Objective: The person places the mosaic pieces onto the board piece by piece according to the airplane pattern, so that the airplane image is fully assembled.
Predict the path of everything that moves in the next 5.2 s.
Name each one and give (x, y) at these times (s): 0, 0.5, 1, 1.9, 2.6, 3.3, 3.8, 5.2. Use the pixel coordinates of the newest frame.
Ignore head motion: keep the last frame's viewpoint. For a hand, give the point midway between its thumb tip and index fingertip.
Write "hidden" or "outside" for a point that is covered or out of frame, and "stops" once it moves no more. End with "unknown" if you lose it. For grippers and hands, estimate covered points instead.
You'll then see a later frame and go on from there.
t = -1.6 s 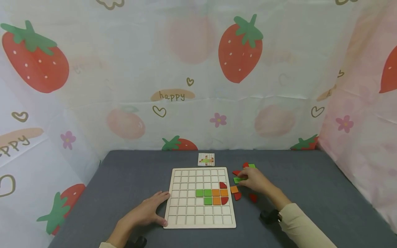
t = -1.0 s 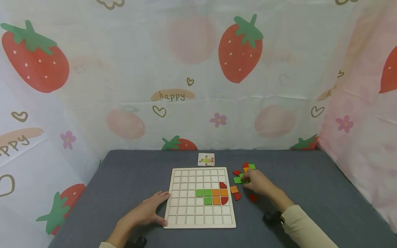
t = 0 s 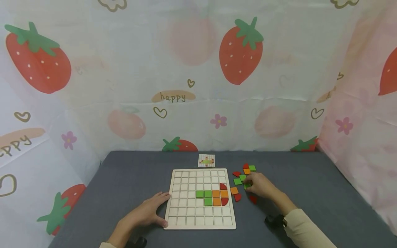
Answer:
green square mosaic tile: (247, 185) (244, 185) (233, 188) (213, 194) (201, 197) (199, 199) stops
right hand: (239, 183) (236, 183) (226, 184) (207, 190) (197, 193) (194, 197) (195, 197) (218, 175)

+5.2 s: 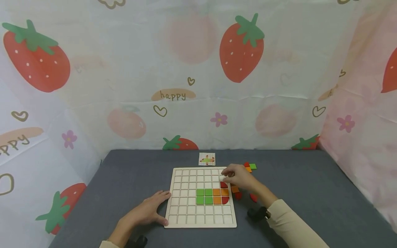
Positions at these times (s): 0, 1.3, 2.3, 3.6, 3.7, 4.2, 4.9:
green square mosaic tile: (253, 166) hidden (252, 167) (246, 172) (245, 173) (237, 177) (223, 180)
right hand: (218, 174) (243, 161) (245, 164) (240, 169) (239, 170) (231, 173) (217, 176)

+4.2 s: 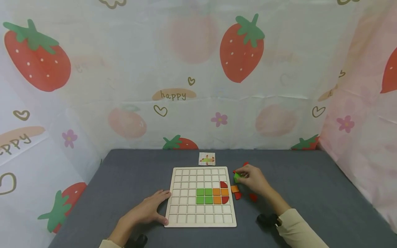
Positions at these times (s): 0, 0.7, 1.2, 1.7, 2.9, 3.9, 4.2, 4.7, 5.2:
green square mosaic tile: (237, 176) (223, 180) (212, 183) (201, 185) (192, 190) stops
right hand: (231, 172) (217, 176) (207, 179) (197, 181) (188, 187) (193, 180) (203, 174) (218, 169) (229, 168)

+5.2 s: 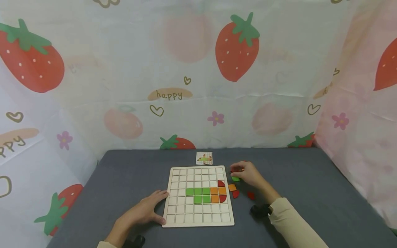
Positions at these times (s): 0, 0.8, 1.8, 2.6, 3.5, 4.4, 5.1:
green square mosaic tile: (241, 175) (241, 175) (241, 175) (234, 177) (212, 184) (193, 192) (189, 196)
right hand: (226, 167) (233, 170) (234, 174) (230, 173) (207, 179) (189, 188) (185, 194)

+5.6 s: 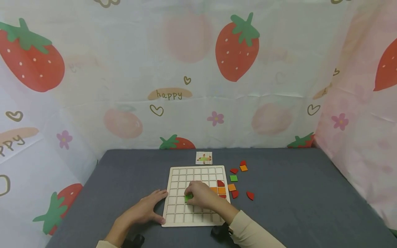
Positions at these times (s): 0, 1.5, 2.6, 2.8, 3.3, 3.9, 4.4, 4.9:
green square mosaic tile: (233, 178) (233, 178) hidden hidden (233, 177) (233, 177) (230, 178) (224, 180)
right hand: (185, 194) (192, 187) (219, 172) (221, 172) (225, 174) (226, 176) (224, 175) (218, 175)

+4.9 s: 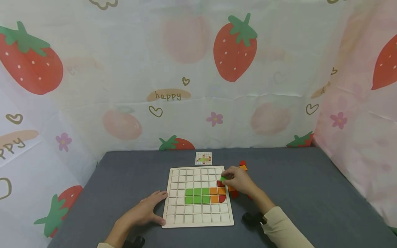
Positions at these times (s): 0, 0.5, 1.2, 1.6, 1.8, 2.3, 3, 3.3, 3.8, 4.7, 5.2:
green square mosaic tile: (223, 180) (214, 183) (200, 187) (193, 189) (191, 190) (185, 194) (180, 197) stops
right hand: (218, 175) (208, 179) (195, 183) (189, 185) (187, 186) (182, 189) (177, 193) (177, 194) (178, 195) (179, 192) (189, 188)

